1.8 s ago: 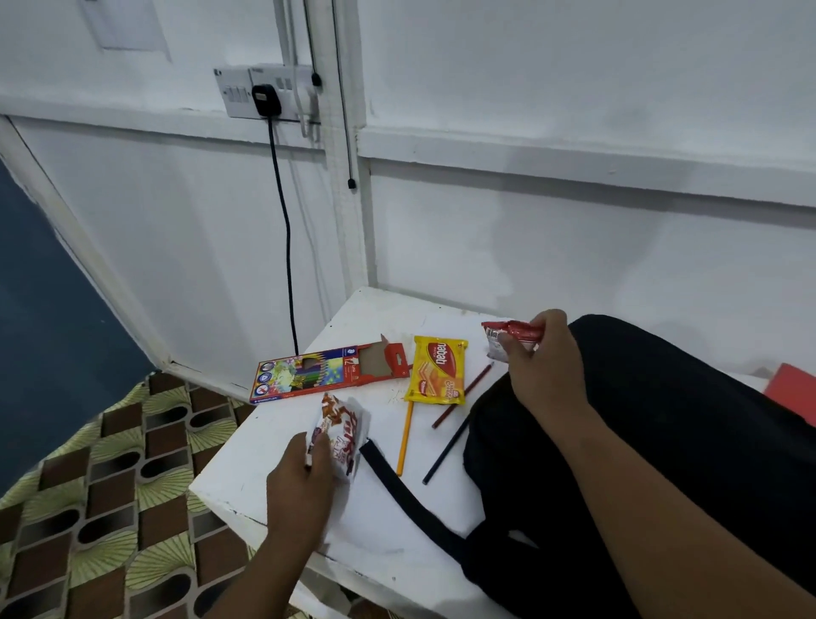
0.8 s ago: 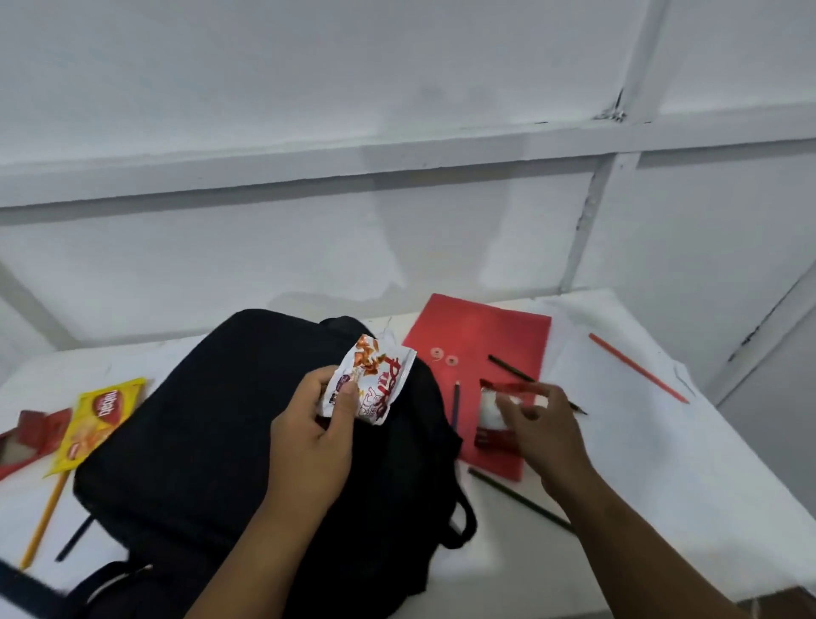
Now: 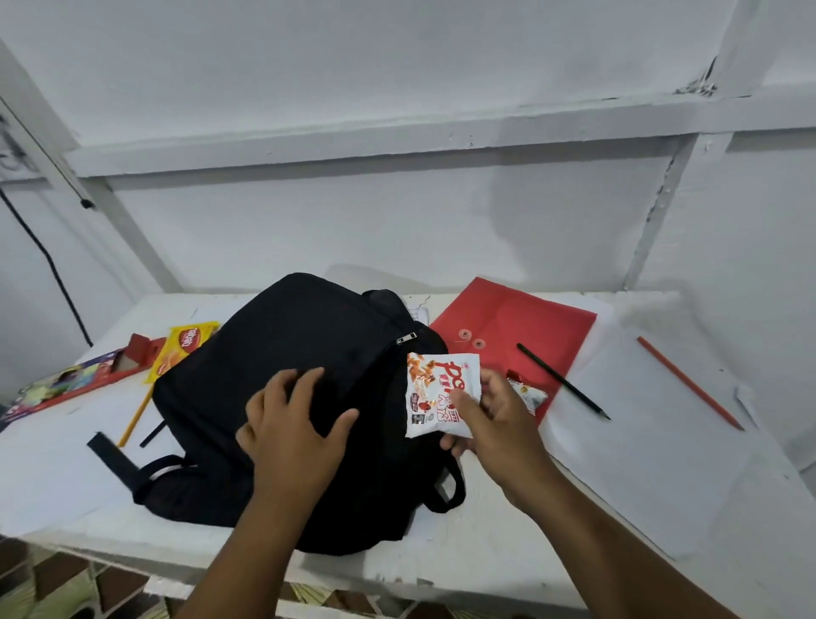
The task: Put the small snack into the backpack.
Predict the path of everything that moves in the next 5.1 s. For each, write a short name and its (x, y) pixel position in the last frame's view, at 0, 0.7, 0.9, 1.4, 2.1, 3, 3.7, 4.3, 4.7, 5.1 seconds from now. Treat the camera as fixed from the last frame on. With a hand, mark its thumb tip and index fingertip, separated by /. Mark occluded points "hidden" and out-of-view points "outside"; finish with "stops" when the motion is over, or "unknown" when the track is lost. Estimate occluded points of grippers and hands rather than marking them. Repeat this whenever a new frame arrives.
white and orange snack packet: (442, 394) (384, 422) (346, 403) (313, 378) hidden hidden hidden hidden hidden hidden
red snack packet: (528, 396) (528, 396) (528, 396) (528, 396) (496, 409) (340, 385) (299, 383) hidden hidden hidden
left hand: (351, 411)/(323, 378) (288, 378)/(297, 387) (270, 358)/(282, 367) (276, 348)/(281, 357) (341, 397)/(310, 377) (284, 358)/(289, 358) (290, 366)/(293, 368) (206, 354)/(218, 349) (146, 366)/(140, 360) (167, 364)/(161, 372)
right hand: (453, 389)/(454, 377) (392, 406)/(402, 398) (352, 389)/(364, 386) (319, 375)/(332, 371) (491, 419)/(494, 382) (355, 369)/(349, 373) (328, 375)/(317, 368) (250, 329)/(245, 337) (168, 363)/(189, 330) (180, 375)/(207, 345)

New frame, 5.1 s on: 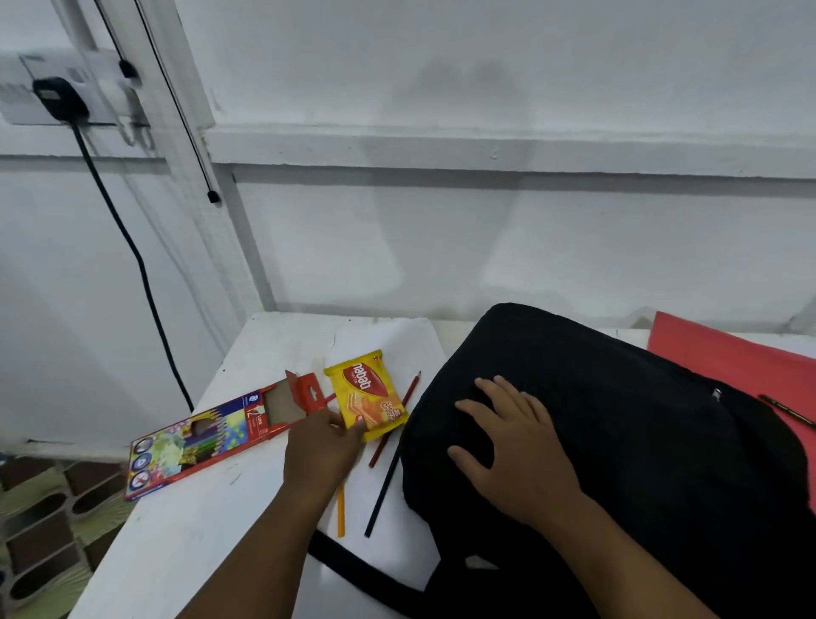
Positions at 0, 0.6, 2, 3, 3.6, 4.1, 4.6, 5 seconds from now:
yellow wafer packet: (366, 394) (383, 386) outside (764, 525) (703, 492) (700, 472) hidden hidden
black backpack: (599, 466) (599, 466) (599, 466) (641, 489) (687, 509) (703, 505) (656, 497) (658, 498)
left hand: (365, 417)/(352, 425) (389, 405)/(358, 385) outside/(740, 423) (722, 500)/(728, 514) (735, 489)/(760, 515) (729, 480)/(747, 503) (677, 524)/(700, 498) (780, 556)/(712, 497)
right hand: (451, 445)/(454, 399) (452, 441)/(453, 401) outside (784, 504)/(775, 471) (708, 455)/(703, 442) (691, 535)/(700, 459) (775, 481)/(795, 445) (771, 480)/(755, 459)

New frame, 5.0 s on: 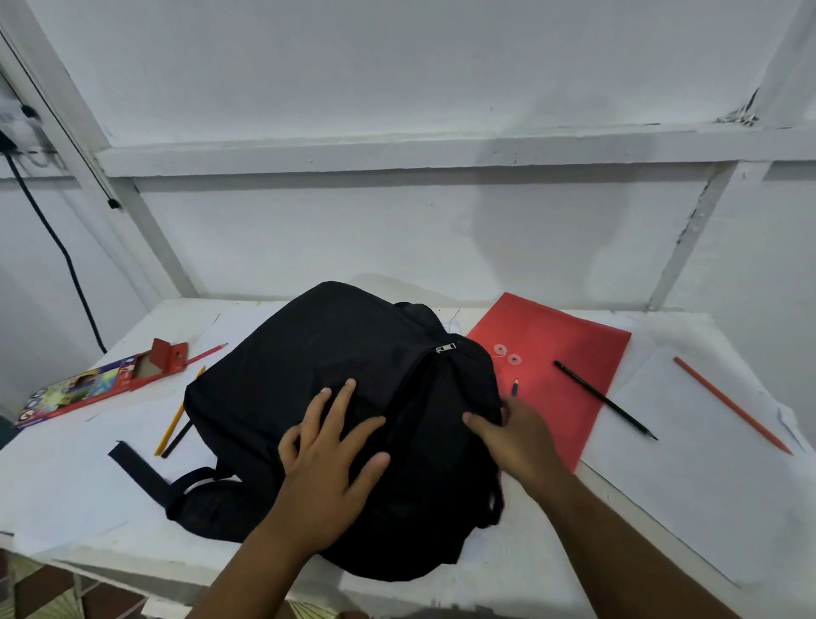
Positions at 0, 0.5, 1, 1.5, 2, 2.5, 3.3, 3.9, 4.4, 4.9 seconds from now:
white and brown snack packet: hidden (391, 440) (391, 440) (431, 418) (547, 393) (495, 357) (331, 378) hidden hidden hidden
black backpack: (347, 421) (309, 385) (311, 365) (322, 386) (344, 412) (342, 420) (320, 411) (335, 414) (335, 411) (349, 396)
left hand: (386, 454)/(387, 420) (343, 429)/(288, 336) (271, 357)/(265, 315) (321, 386)/(310, 341) (413, 484)/(396, 396) (372, 418)/(355, 375) (336, 366)/(327, 362) (332, 387)/(355, 349) (376, 406)/(362, 378) (385, 415)/(380, 366)
right hand: (464, 414)/(476, 402) (382, 295)/(380, 294) (426, 375)/(436, 353) (421, 432)/(424, 394) (523, 399)/(567, 375) (489, 368)/(549, 338) (349, 385)/(391, 371) (368, 395)/(371, 373) (429, 370)/(423, 377) (442, 351)/(436, 350)

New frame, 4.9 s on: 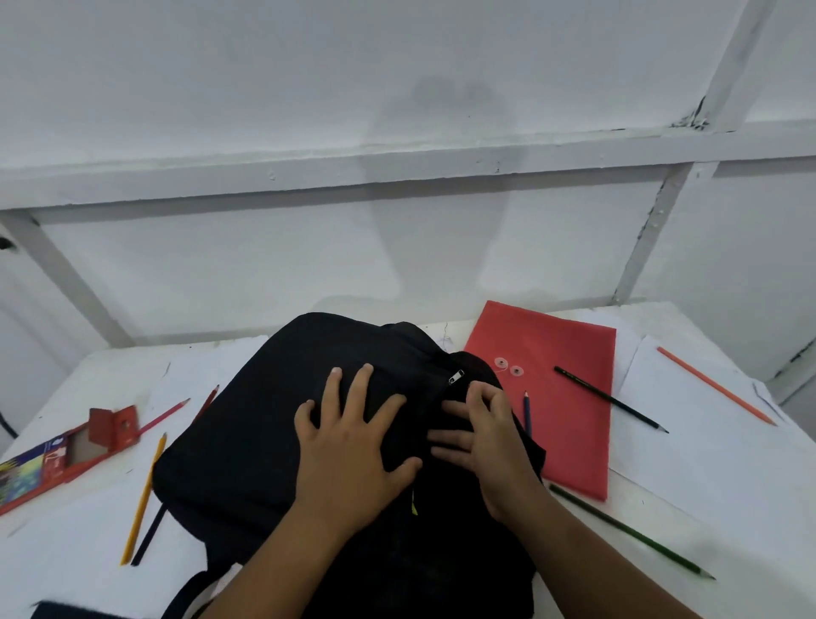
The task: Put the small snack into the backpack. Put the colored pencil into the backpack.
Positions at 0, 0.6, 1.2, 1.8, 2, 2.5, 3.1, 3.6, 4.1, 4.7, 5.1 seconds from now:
colored pencil box: (57, 459) (57, 459) (57, 459) (15, 500) (9, 499) outside (15, 569) (32, 579) stops
pink colored pencil: (163, 416) (163, 416) (163, 416) (163, 416) (163, 416) (163, 416) (163, 416) (150, 437) (152, 403) outside outside
yellow colored pencil: (143, 499) (143, 499) (143, 499) (143, 499) (143, 499) (143, 499) (131, 476) (140, 474) (120, 483) (65, 450) (63, 434)
left hand: (417, 465)/(397, 406) (356, 453)/(353, 431) (30, 509)/(19, 473) (3, 529)/outside outside outside outside (92, 467)/(105, 438) (84, 437)/(100, 432) outside outside
right hand: (472, 384)/(462, 382) (402, 410)/(399, 397) (81, 473)/(71, 450) (71, 475)/(102, 433) (87, 445)/(91, 442) (69, 480)/(68, 455) (125, 525)/(110, 510) (123, 507)/(138, 486) (107, 504)/(118, 476) (50, 467)/(54, 448) (47, 453)/(59, 435)

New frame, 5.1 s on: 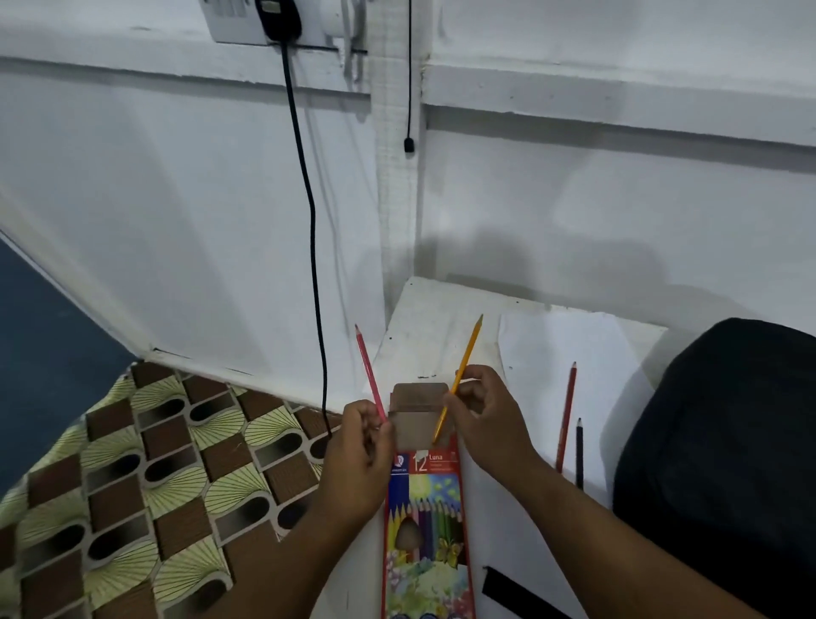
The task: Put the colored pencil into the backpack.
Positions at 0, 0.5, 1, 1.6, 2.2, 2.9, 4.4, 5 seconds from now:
colored pencil box: (426, 517) (426, 517) (426, 517) (426, 517) (426, 517) (426, 517) (433, 503) (437, 503)
pink colored pencil: (371, 375) (392, 361) (398, 357) (420, 370) (433, 386) hidden hidden hidden
yellow colored pencil: (458, 378) (461, 377) (453, 381) (447, 382) (453, 385) (459, 395) hidden hidden
dark brown colored pencil: (579, 454) (579, 454) (579, 454) (579, 454) (579, 454) (579, 454) (579, 454) (582, 436)
left hand: (390, 423)/(384, 424) (397, 404)/(386, 384) (393, 403)/(392, 389) (418, 411)/(412, 400) (422, 424)/(426, 407) (436, 432)/(440, 414) (411, 420)/(418, 413) (486, 421)/(494, 392)
right hand: (446, 394)/(457, 378) (449, 395)/(462, 372) (440, 408)/(461, 358) (442, 418)/(440, 414) (449, 419)/(442, 400) (456, 422)/(452, 415) (458, 424)/(458, 398) (563, 487)/(548, 436)

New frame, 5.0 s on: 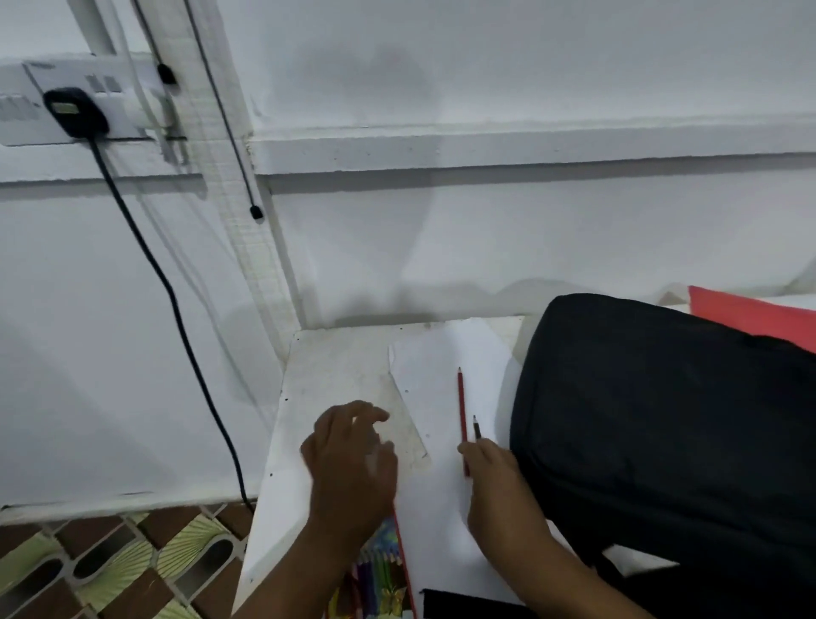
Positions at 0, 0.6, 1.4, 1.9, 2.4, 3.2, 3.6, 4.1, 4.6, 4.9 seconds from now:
colored pencil box: (376, 568) (376, 568) (376, 568) (376, 568) (376, 568) (360, 550) stops
dark red colored pencil: (462, 419) (463, 412) (318, 398) (315, 428) (323, 439) (332, 469) (321, 483) (318, 483) hidden hidden
dark brown colored pencil: (477, 431) (512, 445) (447, 449) (393, 434) (368, 428) (373, 454) (372, 457) (370, 463) hidden hidden
left hand: (388, 449)/(387, 420) (482, 444)/(458, 432) (347, 429)/(344, 420) (339, 468)/(331, 462) (339, 471)/(340, 468) (337, 480)/(340, 464) (341, 476)/(335, 457) (335, 479)/(323, 471) (330, 479)/(328, 468) (329, 475)/(306, 457)
right hand: (474, 484)/(450, 443) (520, 488)/(506, 452) (442, 447)/(440, 421) (396, 434)/(393, 413) (366, 438)/(361, 418) (367, 467)/(365, 439) (363, 467)/(369, 446) (363, 475)/(367, 452) (366, 472)/(372, 459) (369, 471)/(369, 442)

